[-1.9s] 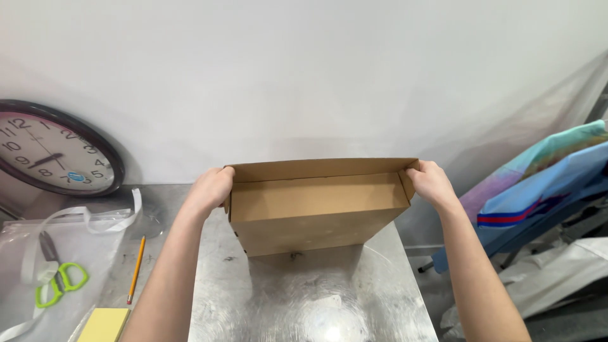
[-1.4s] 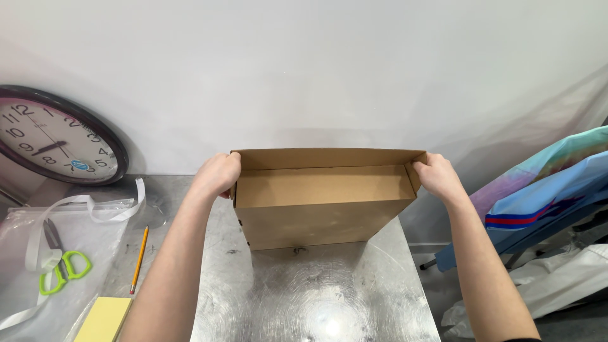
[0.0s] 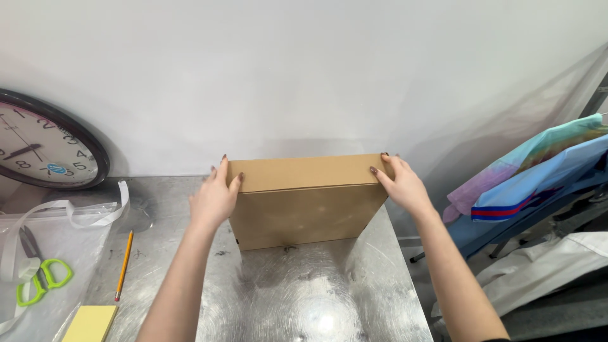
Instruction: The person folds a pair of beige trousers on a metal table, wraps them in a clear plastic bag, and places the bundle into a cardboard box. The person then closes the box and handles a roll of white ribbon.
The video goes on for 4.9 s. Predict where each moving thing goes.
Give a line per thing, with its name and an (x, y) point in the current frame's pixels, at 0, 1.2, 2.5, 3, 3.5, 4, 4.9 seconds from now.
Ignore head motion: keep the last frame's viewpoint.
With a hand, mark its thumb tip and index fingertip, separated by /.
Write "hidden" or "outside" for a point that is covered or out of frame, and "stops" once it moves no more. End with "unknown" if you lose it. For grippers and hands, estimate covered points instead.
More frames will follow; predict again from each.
brown cardboard box: (306, 201) (306, 200) (306, 292) stops
left hand: (239, 177)/(224, 161) (277, 165)/(266, 151) outside/(213, 316) (276, 317)/(258, 297) (264, 263)/(248, 244) (286, 321)/(272, 292) (275, 323)/(258, 296)
right hand: (374, 170)/(380, 157) (322, 161)/(333, 148) (382, 330)/(411, 295) (324, 315)/(337, 289) (310, 257)/(323, 236) (316, 316)/(323, 284) (340, 311)/(359, 290)

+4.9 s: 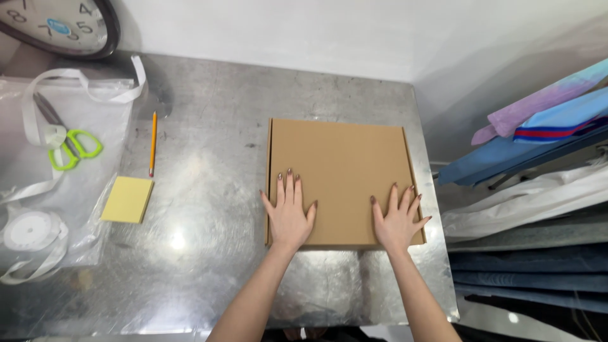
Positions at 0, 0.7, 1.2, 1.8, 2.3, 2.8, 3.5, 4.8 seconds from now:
brown cardboard box: (342, 183) (343, 188) (342, 192) (320, 180) stops
roll of white ribbon: (31, 231) (31, 231) (31, 231) (38, 230) (49, 225) (51, 221) (78, 200) (101, 212)
left hand: (315, 205)/(298, 180) (313, 223)/(296, 198) (285, 260)/(276, 231) (44, 235)/(5, 231) (40, 235)/outside (39, 232)/outside (70, 208)/(28, 186) (85, 225)/(46, 198)
right hand: (374, 203)/(393, 188) (377, 210)/(397, 196) (334, 220)/(355, 200) (132, 215)/(129, 192) (59, 235)/(69, 224) (76, 227)/(81, 226) (184, 144)/(188, 145) (59, 210)/(68, 203)

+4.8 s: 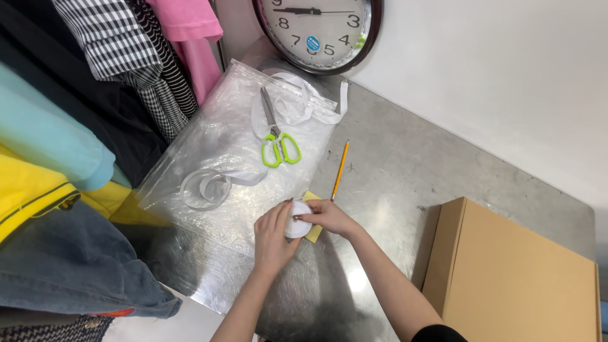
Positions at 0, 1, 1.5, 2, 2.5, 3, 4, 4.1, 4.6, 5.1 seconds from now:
roll of white ribbon: (295, 219) (354, 242) (355, 256) (361, 252) (355, 244) (346, 245) (310, 235) (315, 238) (319, 241) (321, 242)
left hand: (301, 235)/(290, 203) (347, 252)/(331, 219) (346, 264)/(345, 242) (339, 264)/(345, 240) (335, 247)/(340, 236) (327, 243)/(331, 237) (312, 243)/(305, 232) (314, 244)/(307, 234) (317, 249)/(314, 237) (318, 252)/(315, 239)
right hand: (295, 217)/(293, 208) (348, 232)/(346, 236) (347, 242)/(346, 248) (354, 254)/(354, 255) (371, 257)/(376, 229) (387, 242)/(386, 243) (446, 211)/(456, 200) (421, 212)/(432, 193) (321, 251)/(315, 234) (322, 252)/(315, 230)

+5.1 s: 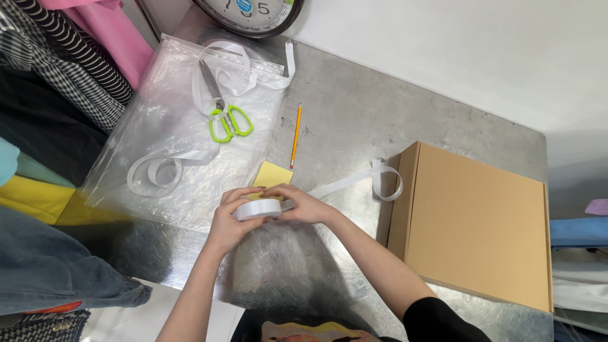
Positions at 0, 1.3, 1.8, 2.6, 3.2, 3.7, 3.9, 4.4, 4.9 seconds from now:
roll of white ribbon: (258, 209) (239, 200) (236, 208) (257, 211) (258, 211) (251, 222) (250, 222) (254, 221) (257, 224)
left hand: (267, 220)/(261, 209) (252, 211)/(242, 196) (248, 216)/(237, 204) (268, 223)/(261, 206) (267, 223)/(261, 207) (256, 225)/(252, 215) (251, 225)/(250, 214) (260, 227)/(259, 215) (262, 229)/(261, 216)
right hand: (273, 220)/(263, 200) (315, 198)/(313, 199) (374, 161)/(378, 159) (264, 234)/(257, 226) (272, 227)/(269, 223) (313, 189)/(312, 189) (333, 177)/(333, 177) (288, 203)/(274, 190) (274, 219)/(266, 219)

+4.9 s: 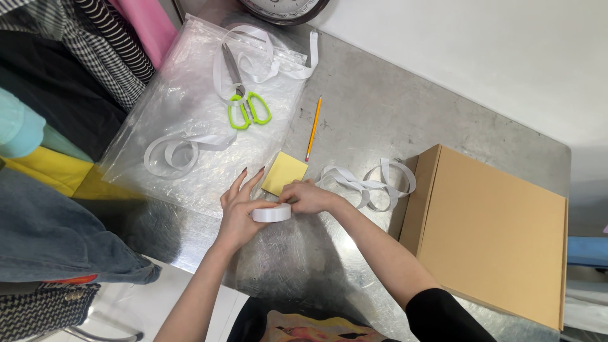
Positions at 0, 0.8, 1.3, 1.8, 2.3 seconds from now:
roll of white ribbon: (272, 214) (280, 208) (280, 209) (265, 203) (253, 201)
left hand: (278, 219)/(278, 206) (283, 218)/(285, 203) (281, 220)/(284, 204) (274, 210)/(268, 200) (261, 208)/(253, 202)
right hand: (288, 210)/(280, 209) (290, 222)/(290, 211) (305, 210)/(307, 210) (337, 190)/(339, 190) (407, 156)/(406, 161)

